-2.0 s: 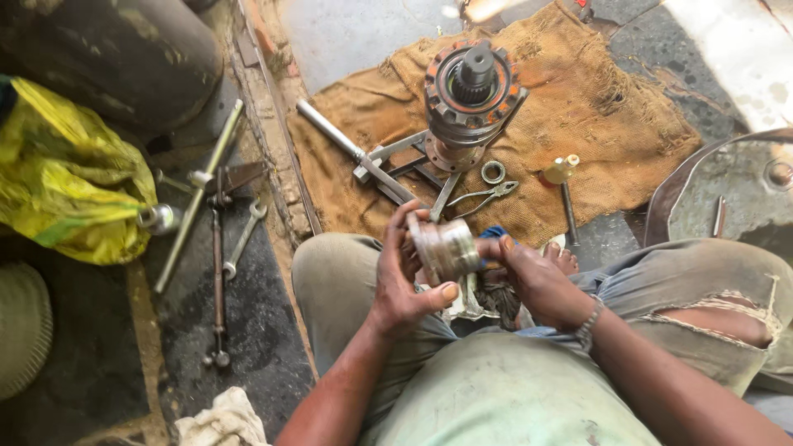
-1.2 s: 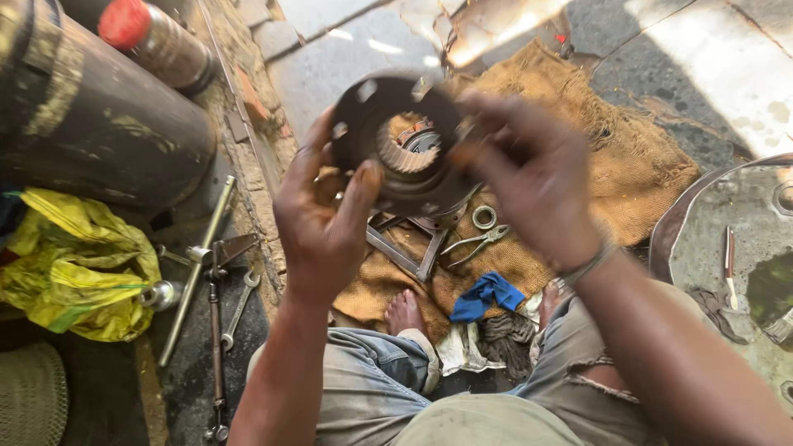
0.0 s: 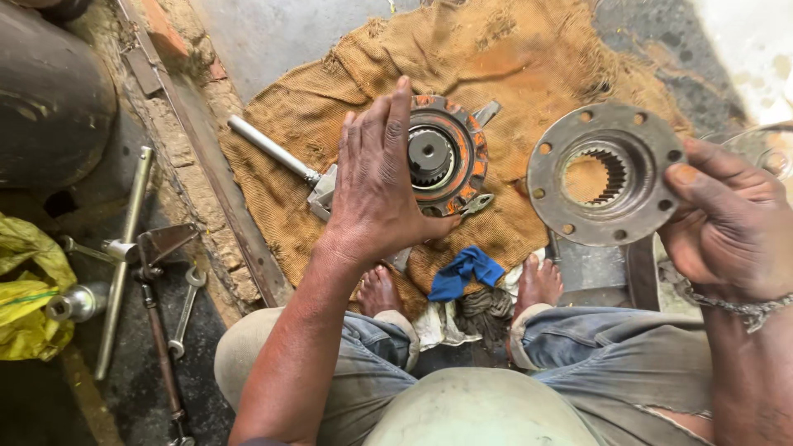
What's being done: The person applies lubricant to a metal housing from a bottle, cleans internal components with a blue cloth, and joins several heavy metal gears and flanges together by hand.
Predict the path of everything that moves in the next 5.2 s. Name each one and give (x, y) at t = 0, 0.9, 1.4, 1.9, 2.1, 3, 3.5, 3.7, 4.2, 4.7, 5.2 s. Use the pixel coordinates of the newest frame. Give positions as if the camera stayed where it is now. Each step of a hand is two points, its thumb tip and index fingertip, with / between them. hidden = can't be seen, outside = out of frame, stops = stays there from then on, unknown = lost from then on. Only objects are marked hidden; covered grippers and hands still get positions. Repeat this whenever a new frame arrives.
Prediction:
splined steel flange with bolt holes: (605, 173) (546, 197) (466, 295) (309, 258) (290, 219) hidden hidden hidden hidden hidden hidden
notched metal seal housing ring with orange face: (430, 157) (433, 131) (181, 217) (100, 281) (74, 271) (150, 250) (274, 252) (292, 261) (288, 262) (261, 273) (307, 253)
blue cloth: (463, 273) (463, 273) (463, 273) (463, 273) (463, 273) (463, 273) (473, 275) (481, 270) (467, 335) (471, 386) (294, 253)
left hand: (449, 225)/(398, 81) (450, 212)/(342, 63) (85, 298)/(154, 189) (22, 337)/(105, 219) (1, 329)/(73, 218) (49, 294)/(134, 200) (114, 299)/(205, 218) (150, 289)/(247, 221) (196, 268)/(304, 234) (174, 279)/(284, 212) (239, 259)/(316, 214)
right hand: (681, 174)/(675, 150) (588, 199)/(582, 174) (493, 281)/(480, 261) (355, 267)/(327, 254) (327, 232)/(314, 220) (379, 254)/(367, 240) (460, 305)/(455, 270) (461, 294)/(465, 286) (450, 312)/(448, 319) (492, 399)/(481, 386) (303, 241)/(305, 220)

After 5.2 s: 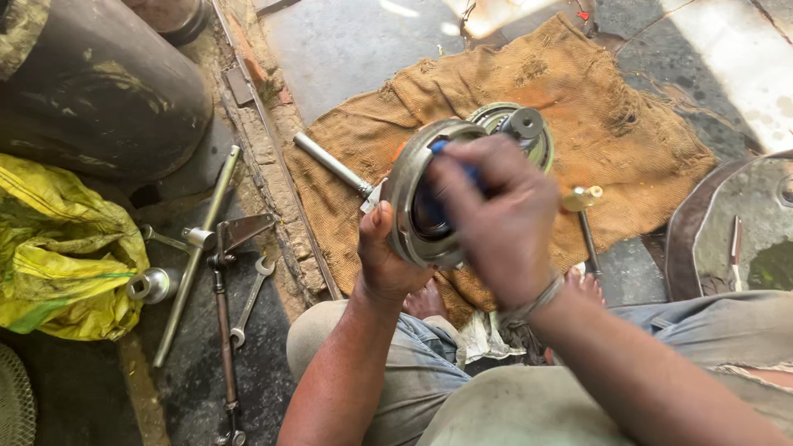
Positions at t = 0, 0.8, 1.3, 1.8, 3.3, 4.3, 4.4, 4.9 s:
notched metal seal housing ring with orange face: (431, 192) (449, 198) (487, 211) (473, 297) (476, 310) (473, 301) (470, 314) (471, 311)
blue cloth: (444, 176) (485, 160) (505, 264) (503, 301) (496, 277) (489, 250) (477, 273) (470, 293)
left hand: (364, 198)/(430, 168) (401, 217)/(451, 171) (470, 249)/(476, 166) (446, 272)/(461, 296) (470, 286)/(467, 310) (463, 294)/(452, 312) (462, 294)/(447, 313) (468, 299)/(465, 317)
right hand: (440, 175)/(440, 159) (477, 202)/(480, 180) (478, 293)/(480, 251) (488, 314)/(483, 292) (498, 280)/(501, 268) (492, 273)/(498, 268) (491, 286)/(496, 281) (491, 311)/(497, 303)

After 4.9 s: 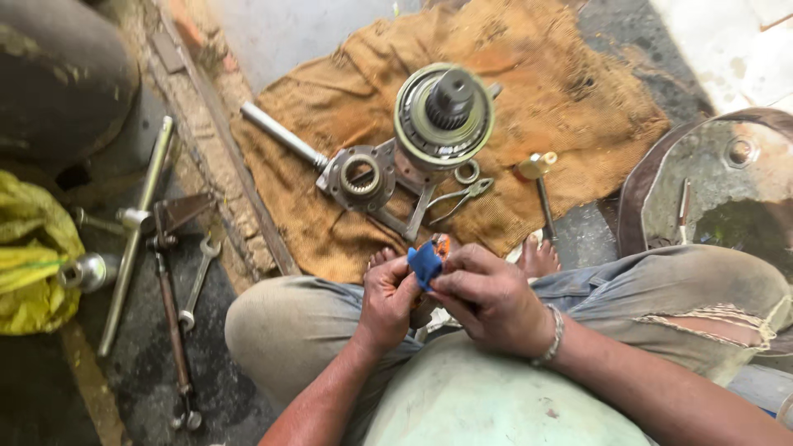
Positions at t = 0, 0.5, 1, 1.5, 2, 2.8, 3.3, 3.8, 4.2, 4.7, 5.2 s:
notched metal seal housing ring with orange face: (428, 282) (433, 271) (432, 272) (435, 272) (429, 268) (430, 267) (430, 267) (431, 259) (432, 266) (436, 257) (432, 316)
blue cloth: (425, 264) (523, 223) (479, 229) (443, 216) (455, 214) (444, 216) (454, 228) (437, 282) (435, 324) (472, 268) (497, 255)
left hand: (424, 271)/(422, 288) (419, 262)/(415, 284) (421, 260)/(418, 282) (421, 260)/(417, 283) (413, 258)/(409, 284) (419, 256)/(424, 263) (414, 257)/(417, 273) (421, 262)/(424, 274) (415, 258)/(423, 271) (432, 260)/(434, 246) (418, 285)/(449, 249)
right hand: (444, 281)/(450, 273) (532, 209)/(518, 209) (480, 235)/(474, 212) (446, 244)/(438, 228) (449, 249)/(432, 227) (429, 219)/(434, 207) (435, 238)/(445, 225) (426, 276)/(443, 262) (430, 321)/(438, 312) (453, 264)/(472, 257) (476, 250)/(476, 240)

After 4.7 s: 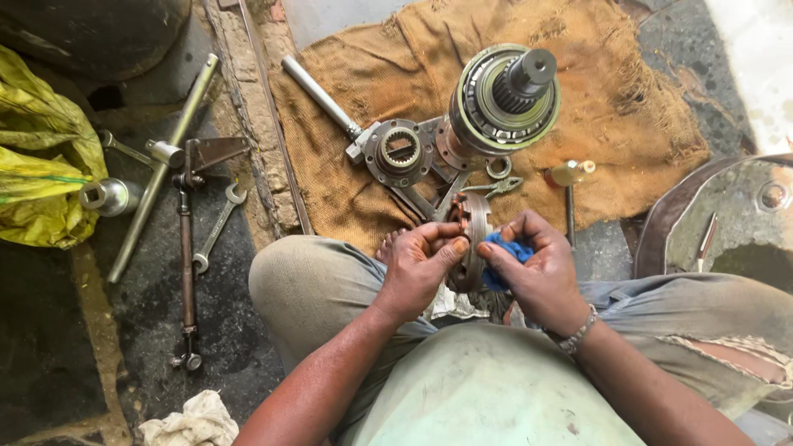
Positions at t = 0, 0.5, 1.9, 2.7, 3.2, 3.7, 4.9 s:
notched metal seal housing ring with orange face: (468, 242) (461, 297) (465, 292) (459, 290) (459, 290) (449, 300) (461, 276)
blue cloth: (504, 258) (536, 247) (482, 322) (491, 297) (494, 246) (481, 298) (506, 277)
left hand: (464, 244)/(466, 231) (457, 262)/(484, 235) (468, 248)/(477, 260) (455, 247)/(474, 231) (453, 241)/(469, 249) (451, 237)/(475, 254) (436, 226)/(470, 225)
right hand: (486, 251)/(506, 246) (516, 238)/(516, 229) (491, 322)/(480, 299) (487, 299)/(475, 280) (480, 270)/(466, 251) (472, 302)/(460, 280) (488, 261)/(485, 257)

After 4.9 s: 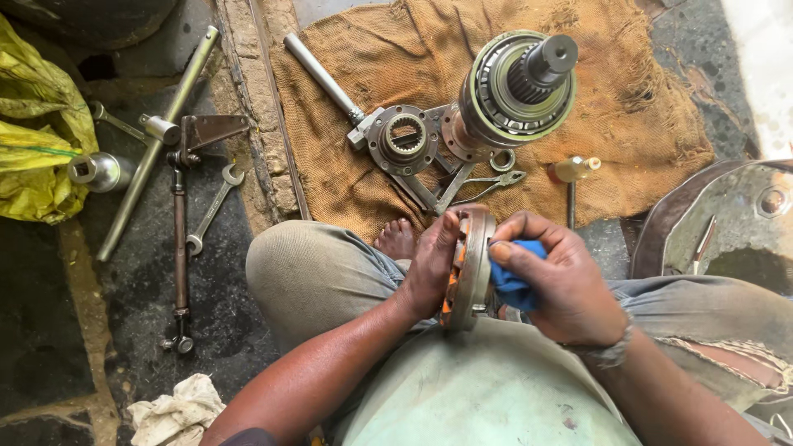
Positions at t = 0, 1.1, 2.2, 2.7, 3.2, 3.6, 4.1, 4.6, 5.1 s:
notched metal seal housing ring with orange face: (468, 269) (474, 300) (471, 291) (475, 296) (462, 274) (469, 277) (479, 296) stops
blue cloth: (517, 273) (511, 245) (472, 298) (512, 242) (527, 306) (505, 304) (515, 219) (510, 236) (506, 235)
left hand: (447, 217)/(479, 218) (466, 235)/(478, 252) (468, 238)/(483, 259) (469, 239)/(481, 259) (447, 225)/(470, 251) (441, 221)/(475, 233) (464, 246)/(488, 240) (467, 247)/(487, 250) (474, 247)/(488, 253)
right hand: (500, 255)/(496, 251) (499, 249)/(489, 238) (504, 300)/(488, 292) (507, 260)/(493, 251) (488, 327)/(490, 314) (478, 306)/(481, 293) (514, 222)/(503, 208) (500, 257)/(491, 246) (499, 240)/(494, 227)

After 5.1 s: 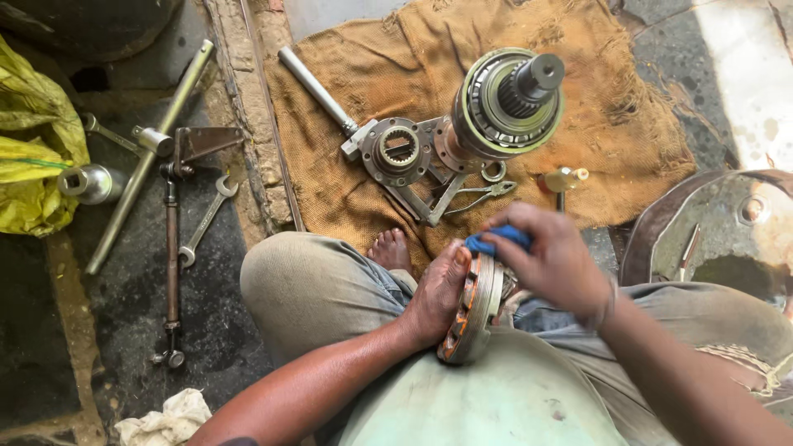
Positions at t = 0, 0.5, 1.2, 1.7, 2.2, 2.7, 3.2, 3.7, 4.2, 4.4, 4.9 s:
notched metal seal housing ring with orange face: (472, 307) (472, 309) (456, 276) (464, 291) (473, 303) (468, 298) (477, 305) (475, 305) (460, 273) (453, 266) (472, 287)
blue cloth: (498, 242) (504, 253) (490, 296) (526, 222) (496, 282) (493, 284) (506, 248) (510, 257) (496, 292) (488, 282) (528, 252)
left hand: (467, 254)/(481, 259) (463, 250)/(477, 263) (437, 242)/(441, 222) (442, 239)/(475, 239) (457, 246)/(481, 252) (454, 243)/(472, 256) (461, 245)/(476, 259) (467, 248)/(476, 259) (429, 224)/(459, 239) (418, 215)/(460, 234) (454, 246)/(483, 229)
right hand: (492, 246)/(487, 234) (492, 263)/(486, 246) (455, 316)/(460, 303) (521, 226)/(514, 211) (504, 276)/(485, 265) (487, 303)/(474, 284) (493, 272)/(491, 256) (493, 264)/(488, 245) (484, 292)/(480, 278) (473, 280)/(468, 272) (515, 249)/(510, 242)

